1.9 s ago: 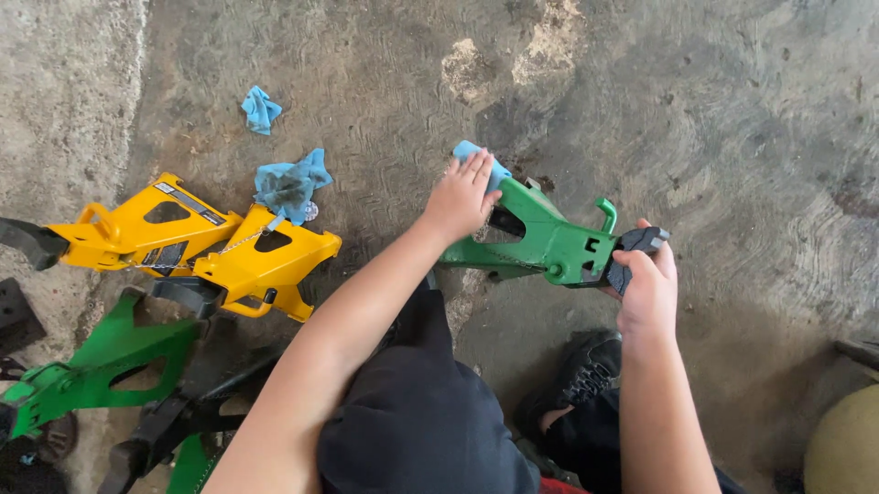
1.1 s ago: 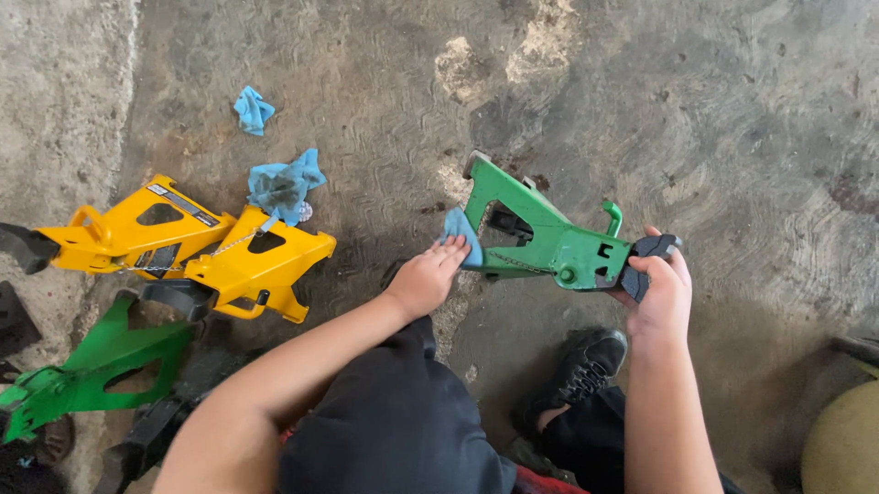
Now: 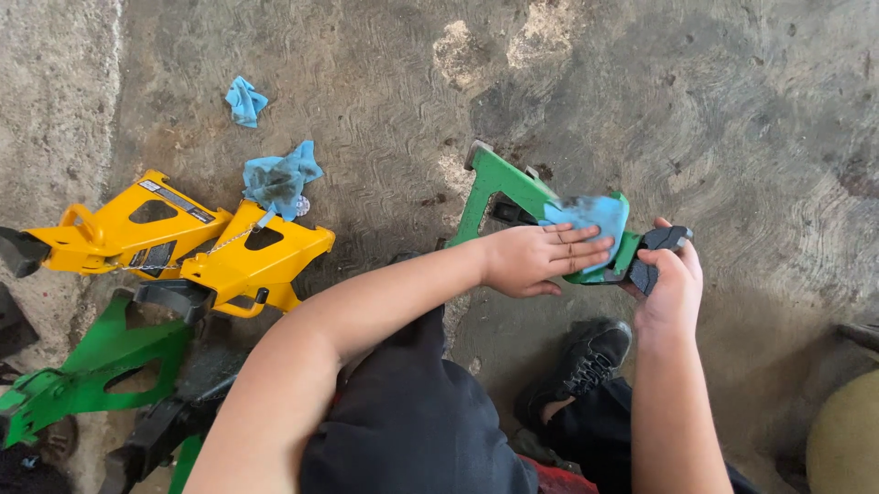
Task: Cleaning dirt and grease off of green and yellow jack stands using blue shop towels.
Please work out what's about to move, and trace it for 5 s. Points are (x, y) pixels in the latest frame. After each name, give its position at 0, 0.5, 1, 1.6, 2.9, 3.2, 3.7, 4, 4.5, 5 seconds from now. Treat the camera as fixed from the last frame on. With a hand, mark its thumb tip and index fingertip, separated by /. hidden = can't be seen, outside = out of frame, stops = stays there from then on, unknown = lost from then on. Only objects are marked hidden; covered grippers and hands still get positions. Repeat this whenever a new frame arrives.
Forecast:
green jack stand with black saddle: (560, 233) (565, 238) (563, 237) (560, 239) (558, 230) (550, 229) (514, 212) (499, 205) (486, 201) (478, 207)
blue shop towel with a grease patch: (591, 226) (525, 234) (449, 238) (431, 263) (468, 144) (471, 199) (467, 212) (464, 216) (449, 214) (449, 259)
left hand: (556, 295)/(605, 250) (512, 269)/(533, 241) (433, 261)/(453, 247) (421, 245)/(427, 243) (460, 138)/(455, 141) (459, 218)/(453, 218) (473, 235)/(473, 221) (466, 228)/(469, 214) (436, 230)/(437, 226) (444, 248)/(449, 249)
right hand: (651, 254)/(659, 218) (649, 257)/(656, 221) (645, 258)/(657, 220) (648, 260)/(658, 224) (646, 258)/(652, 224) (619, 251)/(636, 219) (554, 224)/(590, 181) (512, 209)/(536, 169) (556, 225)/(531, 166) (508, 226)/(489, 191)

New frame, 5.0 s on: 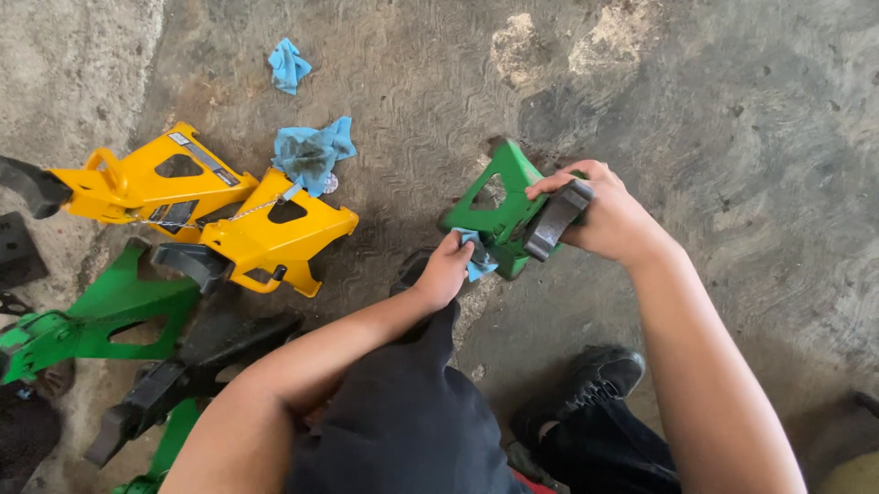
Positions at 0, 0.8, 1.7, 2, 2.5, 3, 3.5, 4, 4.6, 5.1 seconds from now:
green jack stand with black saddle: (522, 210) (598, 219) (601, 227) (619, 232) (609, 211) (632, 222) (648, 222) (635, 222) (658, 237) (672, 238)
blue shop towel with a grease patch: (475, 255) (548, 184) (509, 177) (564, 159) (724, 233) (701, 236) (700, 233) (666, 222) (603, 200) (636, 182)
left hand: (472, 243)/(476, 245) (540, 202)/(533, 199) (499, 176)/(491, 176) (556, 161)/(545, 152) (701, 272)/(733, 261) (670, 275)/(698, 267) (660, 260)/(691, 254) (652, 263)/(664, 237) (604, 255)/(615, 212) (644, 246)/(652, 195)
right hand: (551, 234)/(537, 195) (626, 253)/(670, 217) (683, 218)/(698, 197) (747, 238)/(756, 213) (751, 234)/(755, 213) (777, 251)/(784, 226) (781, 254)/(778, 232) (781, 256)/(779, 232) (782, 255)/(773, 235) (780, 256)/(772, 239)

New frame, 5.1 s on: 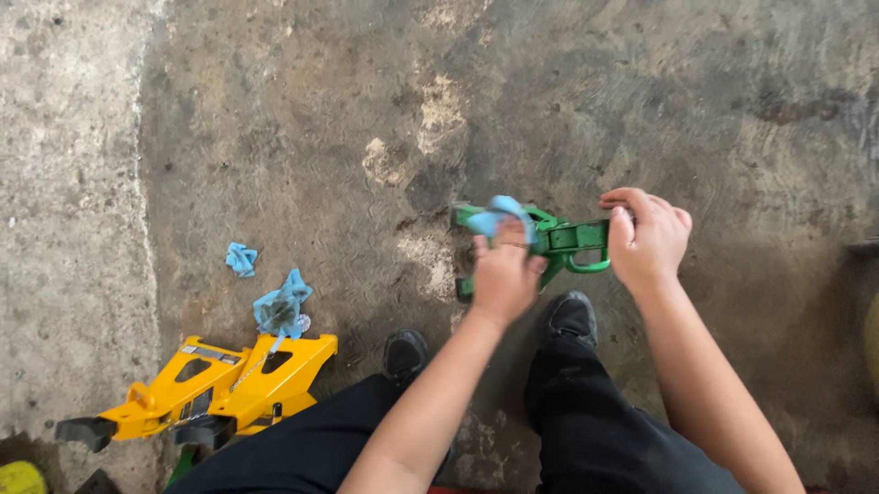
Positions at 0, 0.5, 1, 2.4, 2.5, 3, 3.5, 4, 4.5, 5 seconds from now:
green jack stand with black saddle: (538, 243) (524, 246) (534, 242) (515, 240) (511, 243) (489, 247) (452, 263) (485, 298) (505, 293) (494, 285)
blue shop towel with a grease patch: (503, 217) (447, 215) (503, 210) (445, 265) (442, 268) (454, 248) (435, 285) (522, 277) (560, 297) (558, 283)
left hand: (542, 257)/(522, 218) (485, 243)/(458, 218) (528, 260)/(514, 222) (479, 309)/(457, 275) (477, 306)/(456, 275) (479, 288)/(467, 255) (429, 285)/(425, 268) (498, 269)/(501, 252) (517, 295)/(499, 250) (497, 267)/(479, 267)
right hand: (619, 211)/(607, 202) (617, 208)/(604, 200) (620, 209)/(605, 204) (605, 204)/(593, 203) (592, 207)/(583, 204) (534, 217)/(542, 209) (449, 249)/(480, 192) (642, 253)/(566, 229) (574, 290)/(559, 283) (567, 284)/(559, 277)

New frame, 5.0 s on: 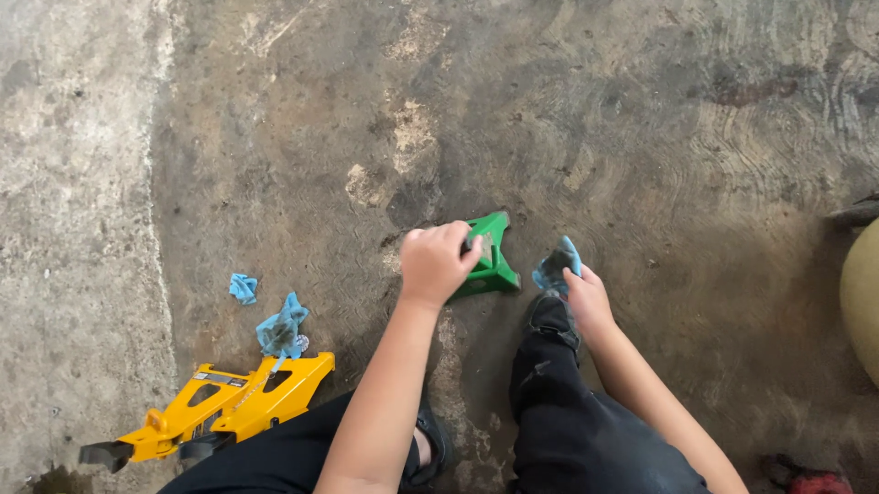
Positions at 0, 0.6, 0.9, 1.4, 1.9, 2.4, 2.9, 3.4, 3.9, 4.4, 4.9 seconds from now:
green jack stand with black saddle: (481, 257) (424, 263) (420, 254) (413, 261) (422, 263) (421, 261) (427, 259) (429, 259) (456, 257) (468, 246) (480, 269)
blue shop towel with a grease patch: (558, 268) (440, 250) (397, 259) (420, 252) (488, 219) (467, 262) (507, 285) (502, 279) (534, 276) (532, 269) (527, 251)
left hand: (480, 238)/(464, 239) (377, 259)/(375, 248) (358, 258)/(360, 254) (349, 259)/(354, 260) (366, 258)/(368, 252) (374, 259)/(374, 252) (382, 256)/(380, 247) (387, 253)/(384, 246) (440, 242)/(433, 237) (493, 233)/(479, 224) (430, 262)/(430, 266)
right hand: (566, 268)/(558, 263) (447, 285)/(414, 247) (418, 288)/(379, 270) (425, 290)/(395, 259) (482, 250)/(481, 212) (470, 299)/(451, 260) (512, 324)/(495, 288) (493, 302)/(483, 263) (544, 267)/(543, 262) (546, 261)/(533, 260) (523, 248)/(512, 255)

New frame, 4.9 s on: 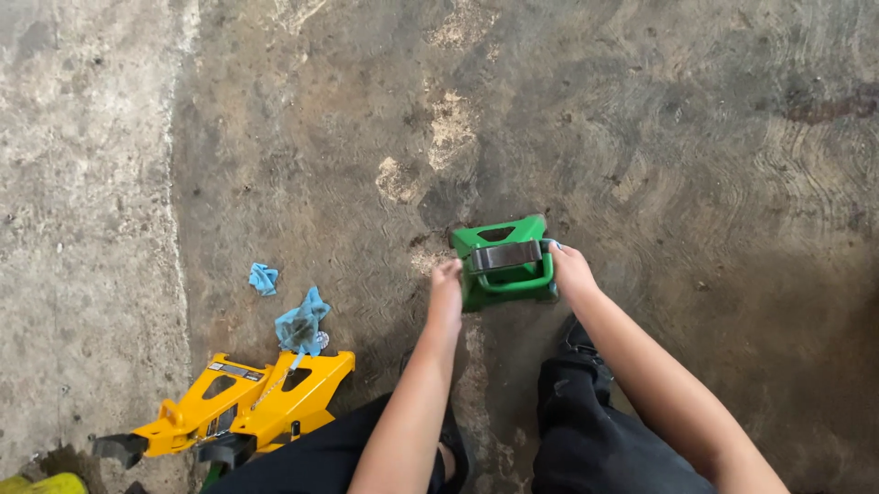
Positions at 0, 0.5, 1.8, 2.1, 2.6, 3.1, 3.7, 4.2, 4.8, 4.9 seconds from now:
green jack stand with black saddle: (504, 263) (510, 261) (675, 372) outside hidden hidden outside outside outside outside
blue shop towel with a grease patch: (555, 247) (509, 310) hidden hidden hidden hidden hidden hidden hidden hidden
left hand: (453, 256)/(451, 259) (492, 222)/(503, 224) (597, 296)/(591, 283) outside/(844, 422) outside outside outside outside outside outside
right hand: (551, 244)/(538, 250) (532, 297)/(517, 294) (655, 292)/(662, 272) outside outside outside outside outside outside outside

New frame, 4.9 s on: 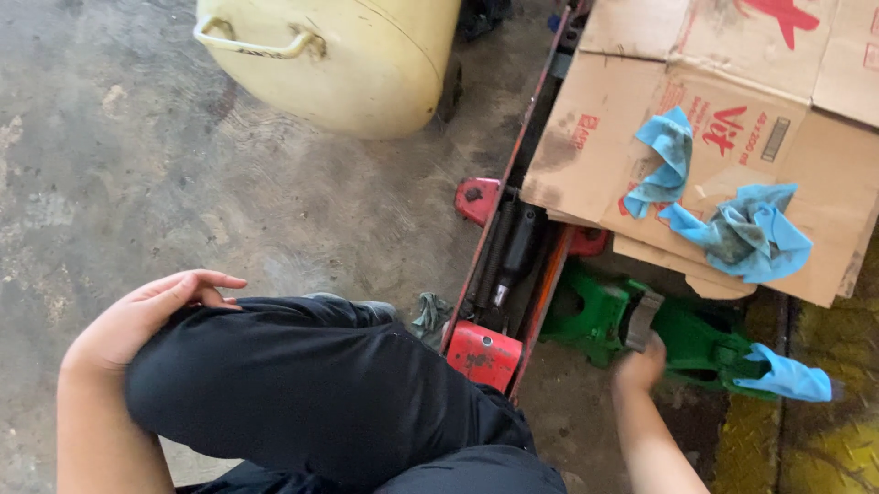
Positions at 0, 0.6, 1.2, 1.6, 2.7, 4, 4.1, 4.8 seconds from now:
blue shop towel with a grease patch: hidden (556, 322) (205, 243) (258, 349) (311, 277) hidden hidden (334, 254)
left hand: (196, 282)/(220, 305) (178, 355)/(176, 325) outside outside outside outside outside outside
right hand: (648, 333)/(639, 324) (579, 328)/(565, 323) (216, 222)/(203, 229) (250, 329)/(261, 348) (294, 257)/(303, 273) unknown

